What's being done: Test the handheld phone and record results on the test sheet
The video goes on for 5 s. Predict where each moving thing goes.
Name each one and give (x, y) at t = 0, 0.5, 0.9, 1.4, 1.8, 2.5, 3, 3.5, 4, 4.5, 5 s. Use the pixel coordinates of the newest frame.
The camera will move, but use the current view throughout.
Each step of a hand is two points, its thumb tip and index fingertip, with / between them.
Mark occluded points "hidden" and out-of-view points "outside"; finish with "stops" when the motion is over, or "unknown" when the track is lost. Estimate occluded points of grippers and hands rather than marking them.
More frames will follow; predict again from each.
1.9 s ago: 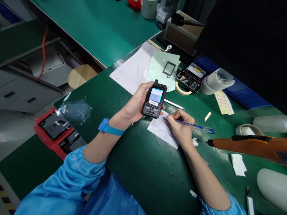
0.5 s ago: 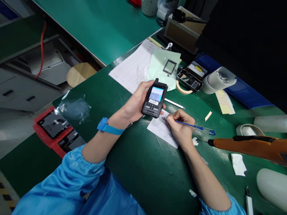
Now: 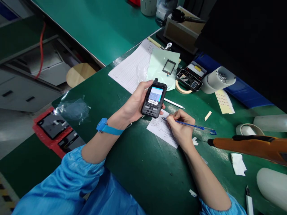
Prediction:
black handheld phone with antenna: (154, 99) (154, 99) (155, 99) (151, 93) (150, 91) (153, 94) (150, 91) (156, 94) (156, 96) stops
blue ballpoint pen: (189, 125) (190, 125) (195, 124) (191, 130) (200, 129) (187, 146) (191, 144) (191, 144) (187, 144) (184, 145) (184, 145)
left hand: (156, 75)/(168, 88) (156, 76)/(168, 88) (158, 79)/(168, 89) (153, 74)/(161, 79) (149, 73)/(161, 79) (150, 76)/(163, 85) (148, 74)/(159, 84) (157, 77)/(161, 83) (166, 90)/(160, 84) (169, 91)/(161, 85) (167, 88)/(160, 86)
right hand: (169, 116)/(176, 123) (170, 116)/(177, 123) (176, 106)/(183, 118) (181, 109)/(180, 113) (191, 112)/(191, 112) (181, 138)/(186, 131) (186, 135)/(189, 133) (188, 134)/(188, 131) (186, 134)/(184, 131) (185, 136)/(180, 132) (184, 136)/(180, 132)

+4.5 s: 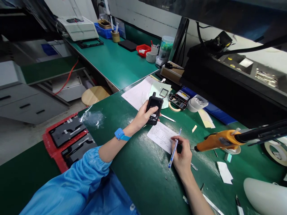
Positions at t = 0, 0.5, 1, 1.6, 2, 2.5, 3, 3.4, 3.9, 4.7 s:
black handheld phone with antenna: (154, 110) (154, 111) (154, 111) (154, 111) (155, 111) (158, 116) (167, 128) (170, 134) stops
blue ballpoint pen: (174, 149) (174, 149) (174, 149) (174, 149) (173, 148) (181, 140) hidden hidden hidden hidden
left hand: (161, 107)/(156, 104) (160, 105)/(156, 105) (162, 109)/(157, 105) (163, 109)/(158, 105) (162, 109)/(158, 105) (162, 111)/(163, 109) (167, 133)/(172, 118) (170, 140)/(179, 125) (173, 142)/(178, 125) (172, 138)/(178, 126)
right hand: (175, 141)/(171, 138) (174, 141)/(171, 138) (174, 140)/(171, 138) (174, 141)/(170, 138) (174, 141)/(170, 137) (181, 142)/(174, 142) (176, 139)/(177, 128) (170, 142)/(175, 127) stops

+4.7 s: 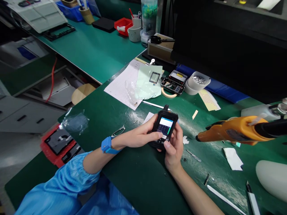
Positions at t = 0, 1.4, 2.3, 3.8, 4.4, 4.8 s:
black handheld phone with antenna: (164, 129) (163, 129) (144, 101) stops
blue ballpoint pen: hidden hidden (177, 126) (178, 135) (164, 131) (168, 127)
left hand: (164, 133)/(174, 116) (165, 134)/(173, 113) (147, 101)/(146, 89) (146, 102)/(145, 87) (145, 102)/(146, 87) (145, 105)/(146, 89)
right hand: (165, 139)/(170, 120) (164, 139)/(170, 120) (166, 139)/(170, 125) (176, 127)/(174, 123) (161, 128)/(164, 125) (164, 124)/(167, 121)

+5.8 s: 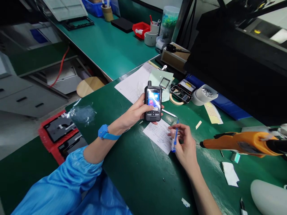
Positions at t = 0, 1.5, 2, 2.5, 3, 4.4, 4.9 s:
black handheld phone with antenna: (153, 103) (150, 103) (151, 103) (151, 103) (151, 103) (152, 116) (134, 159)
blue ballpoint pen: (175, 136) (182, 131) (182, 133) (183, 134) (184, 133) (183, 146) (155, 176)
left hand: (156, 106)/(155, 91) (155, 97)/(156, 94) (154, 94)/(157, 94) (153, 95)/(154, 94) (154, 95)/(155, 93) (153, 110)/(158, 102) (130, 162)/(135, 143)
right hand: (171, 129)/(173, 129) (174, 114)/(168, 121) (167, 116)/(170, 123) (167, 116)/(173, 125) (172, 115)/(173, 124) (172, 130)/(175, 131) (141, 165)/(150, 164)

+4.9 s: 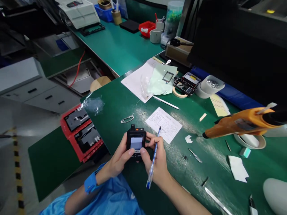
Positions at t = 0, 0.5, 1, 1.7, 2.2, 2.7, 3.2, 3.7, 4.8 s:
black handheld phone with antenna: (136, 143) (138, 139) (141, 139) (140, 139) (142, 139) (139, 139) (139, 139) (140, 138) (141, 139)
blue ballpoint pen: (154, 158) (153, 154) (154, 151) stops
left hand: (132, 145)/(137, 131) (133, 144)/(140, 128) (137, 148)/(144, 126) (137, 147)/(145, 127) (139, 150)/(145, 128) (137, 145)/(144, 127) (136, 145)/(141, 128) (137, 144)/(143, 125) (137, 145)/(145, 125)
right hand: (141, 147)/(150, 148) (139, 147)/(147, 145) (138, 143)/(150, 143) (141, 142)/(150, 143) (142, 140)/(151, 143) (144, 142)/(151, 143) (141, 145)/(149, 143) (141, 143)/(150, 142) (139, 143)/(151, 142)

